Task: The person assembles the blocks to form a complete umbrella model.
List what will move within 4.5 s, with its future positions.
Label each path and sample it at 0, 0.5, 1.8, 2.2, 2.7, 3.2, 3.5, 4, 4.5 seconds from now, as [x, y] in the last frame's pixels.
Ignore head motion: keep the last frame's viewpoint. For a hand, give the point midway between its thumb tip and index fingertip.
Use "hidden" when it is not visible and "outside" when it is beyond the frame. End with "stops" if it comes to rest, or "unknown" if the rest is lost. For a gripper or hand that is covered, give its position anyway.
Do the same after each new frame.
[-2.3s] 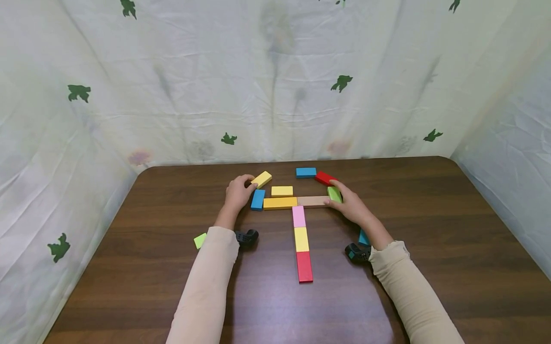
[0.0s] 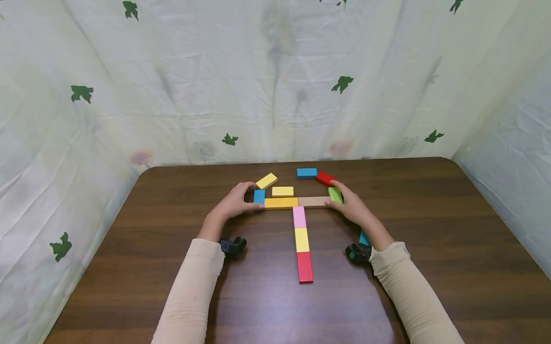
yellow rectangular block: [282, 191] [282, 191] [282, 191] [282, 191] [282, 191] [286, 190] [288, 189] [287, 179] [285, 170]
left hand: [252, 195] [250, 179] [257, 179] [265, 181] [273, 188] [276, 190] [277, 188] [276, 179] [274, 171]

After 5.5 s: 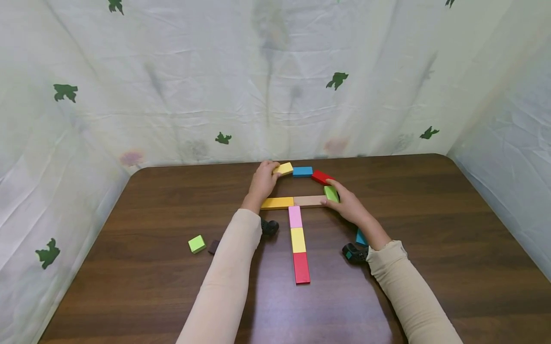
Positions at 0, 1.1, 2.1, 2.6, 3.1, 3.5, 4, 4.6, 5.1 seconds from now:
dark brown rectangular block: [214, 247] [214, 247] [214, 247] [214, 247] [214, 247] [214, 247] [214, 247] [219, 255] [221, 257]
left hand: [273, 169] [272, 172] [258, 161] [238, 185] [216, 224] [215, 242] [216, 249] stops
right hand: [315, 189] [315, 189] [317, 181] [328, 186] [341, 205] [350, 219] [353, 229] [354, 232] [347, 235]

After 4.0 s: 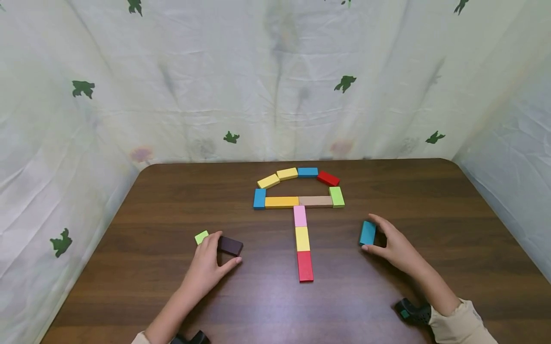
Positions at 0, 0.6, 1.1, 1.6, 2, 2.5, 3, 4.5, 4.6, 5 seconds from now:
dark brown rectangular block: [230, 246] [230, 246] [233, 247] [250, 259] [260, 269] [271, 285] [275, 291] stops
teal rectangular block: [368, 233] [368, 234] [363, 234] [346, 251] [329, 272] [317, 292] [312, 302] [302, 300] stops
left hand: [223, 245] [222, 244] [226, 245] [241, 258] [251, 268] [262, 282] [267, 288] stops
right hand: [357, 230] [358, 233] [352, 234] [335, 253] [319, 274] [305, 294] [299, 305] [299, 294] stops

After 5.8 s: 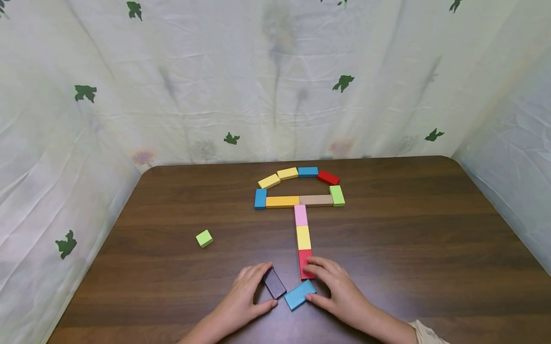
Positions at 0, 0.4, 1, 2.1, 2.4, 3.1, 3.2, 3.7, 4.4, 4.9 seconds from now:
small lime green cube: [204, 239] [204, 239] [204, 239] [204, 239] [204, 239] [204, 239] [204, 239] [205, 238] [213, 234] [225, 234]
left hand: [267, 281] [268, 280] [268, 279] [246, 256] [223, 240] [199, 235] [198, 236] [197, 238] [205, 235] [217, 237]

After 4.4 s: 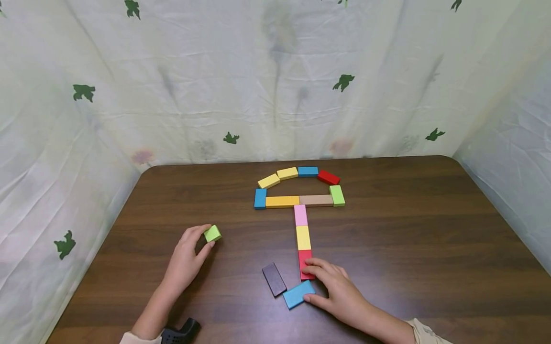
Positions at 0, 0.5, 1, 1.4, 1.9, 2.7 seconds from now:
small lime green cube: [213, 234] [224, 235] [241, 246] [250, 254] [257, 259] [261, 256]
left hand: [205, 235] [217, 237] [233, 248] [243, 255] [250, 259] [252, 255]

